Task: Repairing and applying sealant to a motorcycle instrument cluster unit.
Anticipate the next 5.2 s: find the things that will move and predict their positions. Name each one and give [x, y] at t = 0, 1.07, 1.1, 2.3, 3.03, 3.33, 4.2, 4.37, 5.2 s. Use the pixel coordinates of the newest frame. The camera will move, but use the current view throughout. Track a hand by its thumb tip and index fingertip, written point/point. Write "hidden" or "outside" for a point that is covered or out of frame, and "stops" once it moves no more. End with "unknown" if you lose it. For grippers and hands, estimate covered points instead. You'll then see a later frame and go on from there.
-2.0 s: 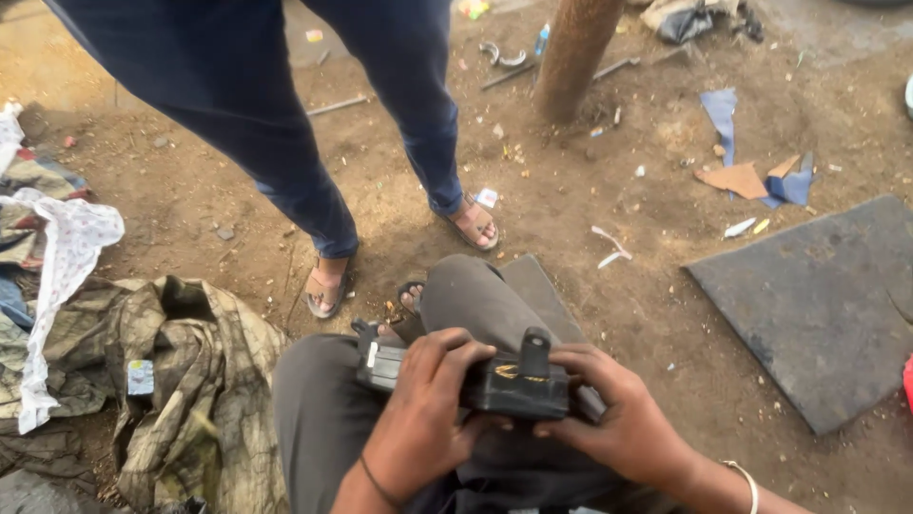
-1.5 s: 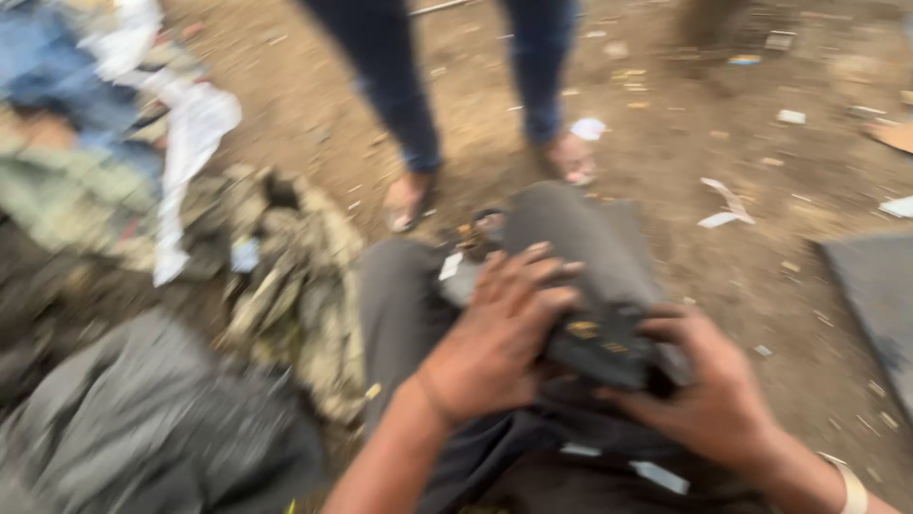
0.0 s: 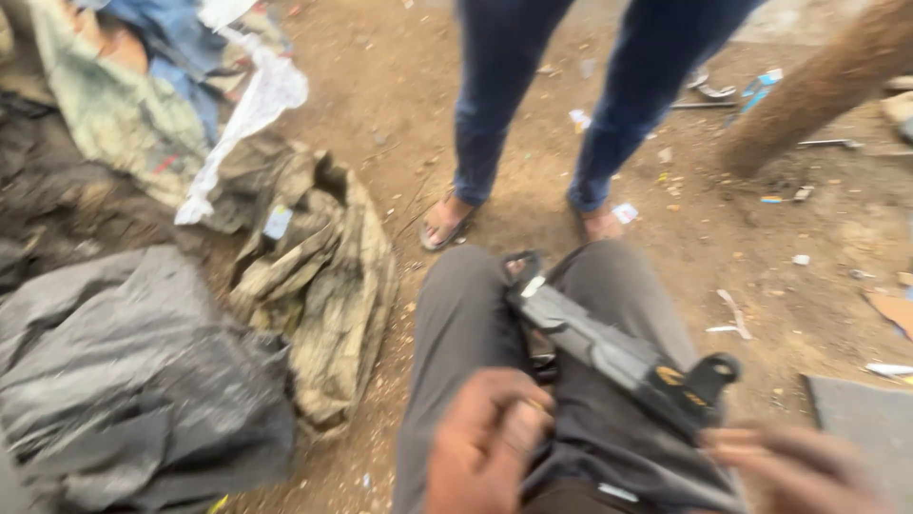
black plastic instrument cluster unit: [616, 354] [616, 354] [616, 354] [616, 354] [616, 354] [608, 335] [599, 330] [598, 332] [590, 329]
tiny yellowish sliver: [536, 404] [580, 413] [574, 412] [571, 431] [678, 401] [718, 390] [699, 384] [698, 384] [694, 376]
left hand: [527, 402]/[534, 396] [480, 351]/[588, 289] [471, 347]/[584, 279] [436, 372]/[537, 275] [644, 404]/[628, 328] [677, 402]/[686, 377] [673, 416]/[698, 404] [673, 418]/[698, 396] [676, 412]/[685, 379]
right hand: [741, 482]/[720, 451] [584, 450]/[587, 420] [582, 455]/[581, 420] [603, 503]/[618, 396] [704, 429]/[719, 415] [735, 410]/[744, 386] [714, 402]/[716, 378] [716, 399]/[717, 377] [718, 400]/[706, 376]

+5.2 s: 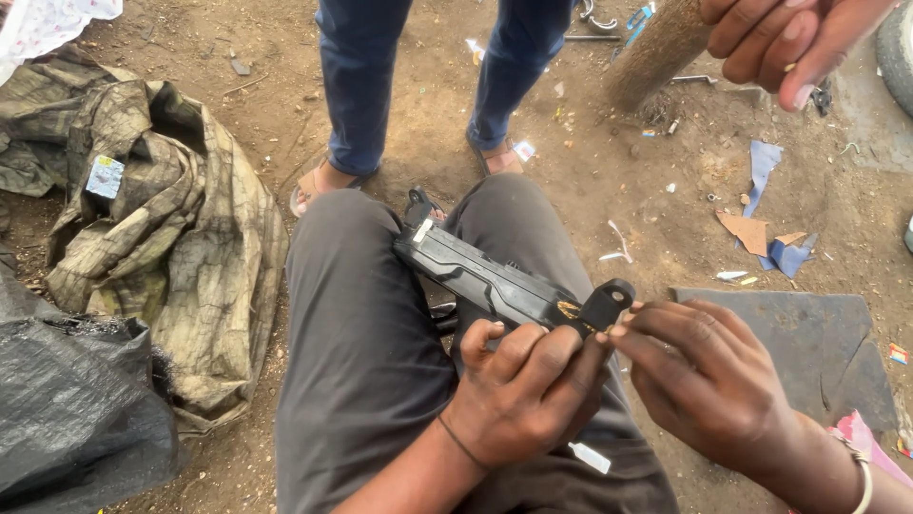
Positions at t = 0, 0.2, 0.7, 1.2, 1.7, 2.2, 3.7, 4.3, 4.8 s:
black plastic instrument cluster unit: [506, 291] [506, 291] [506, 287] [495, 311] [506, 284] [513, 280] stops
small white sealant tube: [591, 457] [591, 457] [591, 457] [591, 457] [591, 457] [583, 452] [656, 332] stops
left hand: [592, 368]/[600, 335] [591, 369]/[599, 336] [588, 378]/[610, 343] [568, 375]/[577, 349] [588, 365]/[603, 322] [598, 363]/[608, 318] [606, 364]/[624, 322] stops
right hand: [629, 351]/[619, 329] [632, 354]/[617, 327] [648, 361]/[622, 326] [611, 383]/[595, 346] [631, 346]/[605, 312] [586, 475]/[587, 450] [638, 344]/[636, 315] [642, 343]/[643, 317] [643, 338]/[643, 310]

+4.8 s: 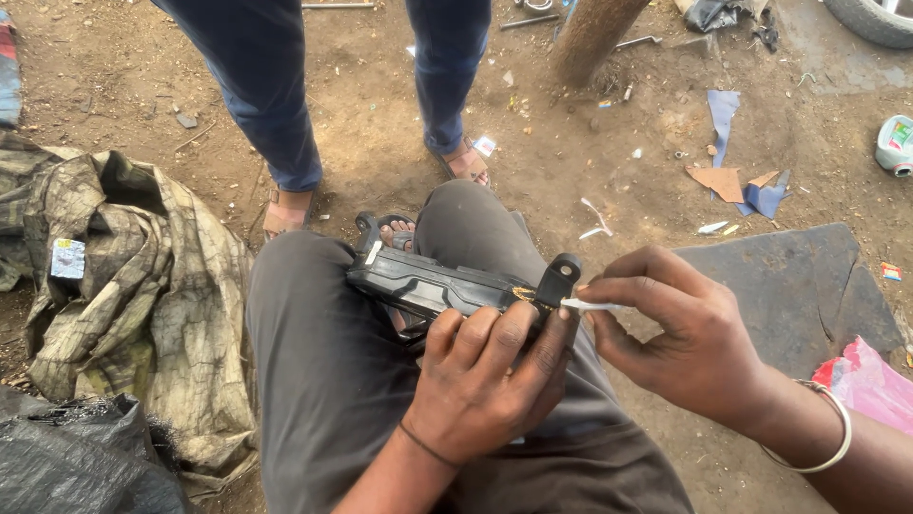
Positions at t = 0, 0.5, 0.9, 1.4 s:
small white sealant tube: [592, 304] [609, 293] stops
left hand: [555, 349]/[567, 306] [551, 351]/[564, 331] [557, 351]/[534, 349] [559, 346]/[529, 337]
right hand: [596, 315]/[587, 288] [606, 311]/[598, 286] [603, 311]/[592, 286] [608, 306]/[606, 284]

